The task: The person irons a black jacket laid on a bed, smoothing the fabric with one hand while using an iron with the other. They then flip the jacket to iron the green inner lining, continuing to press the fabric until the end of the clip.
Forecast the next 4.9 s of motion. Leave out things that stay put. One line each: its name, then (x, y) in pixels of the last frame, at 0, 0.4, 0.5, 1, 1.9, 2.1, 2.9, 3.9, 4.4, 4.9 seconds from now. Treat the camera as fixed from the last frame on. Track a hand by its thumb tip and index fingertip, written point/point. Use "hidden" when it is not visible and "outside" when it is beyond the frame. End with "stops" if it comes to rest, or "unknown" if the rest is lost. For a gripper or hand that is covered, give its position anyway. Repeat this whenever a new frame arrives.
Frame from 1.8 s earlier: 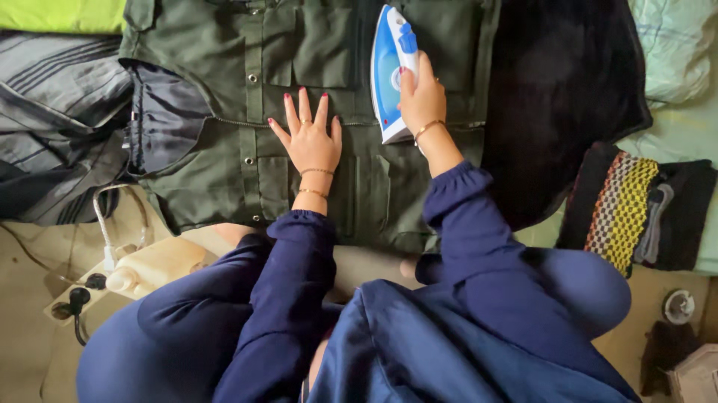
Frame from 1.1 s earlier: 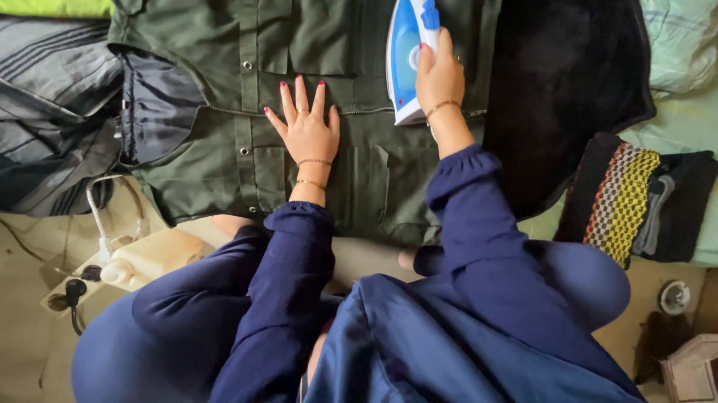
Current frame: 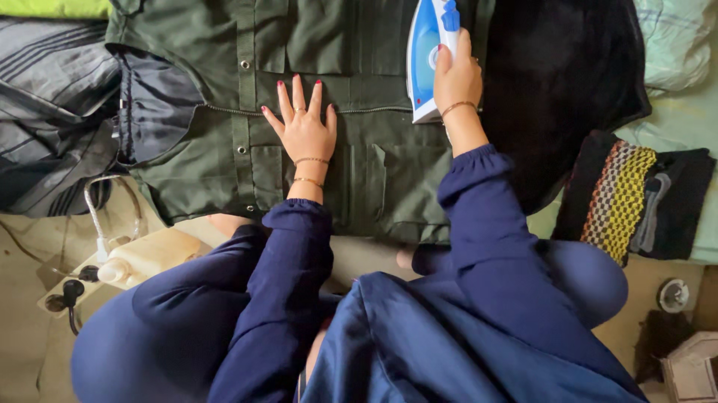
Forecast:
blue and white iron: (432, 56) (435, 43) (436, 48) (447, 52) (472, 74) (477, 77) (455, 40) (463, 35) (463, 35) (469, 38)
right hand: (442, 47)/(461, 26) (444, 23)/(464, 3) (446, 33)/(464, 14) (457, 36)/(474, 18) (491, 62)/(501, 51) (498, 63)/(506, 53) (472, 29)/(481, 8) (483, 10)/outside (486, 11)/outside (491, 14)/(498, 4)

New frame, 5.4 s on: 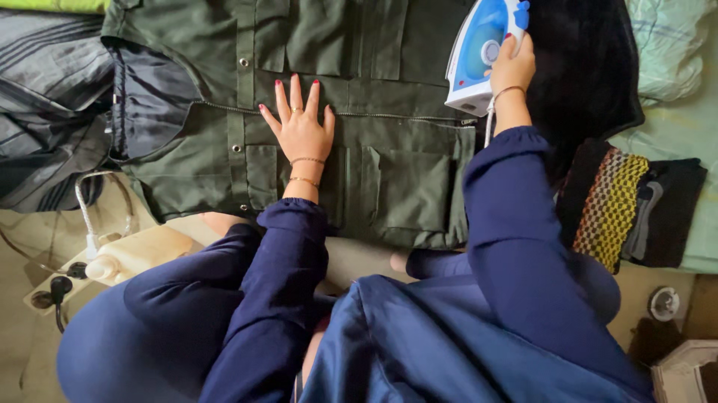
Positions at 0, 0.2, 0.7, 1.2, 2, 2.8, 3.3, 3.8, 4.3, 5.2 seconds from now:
blue and white iron: (485, 54) (490, 65) (505, 55) (405, 81) (418, 96) (618, 125) (527, 69) (385, 50) (406, 18) (452, 16)
left hand: (327, 109)/(315, 84) (327, 108)/(314, 82) (319, 106)/(298, 78) (315, 107)/(297, 79) (319, 108)/(299, 84) (505, 271)/(515, 233) (439, 246)/(433, 254) (339, 116)/(326, 85) (333, 108)/(313, 76) (333, 107)/(313, 77)
right hand: (508, 36)/(513, 28) (511, 53)/(518, 43) (524, 62)/(522, 44) (411, 89)/(438, 64) (419, 102)/(446, 82) (653, 112)/(648, 115) (554, 27)/(553, 42) (382, 25)/(400, 31) outside outside

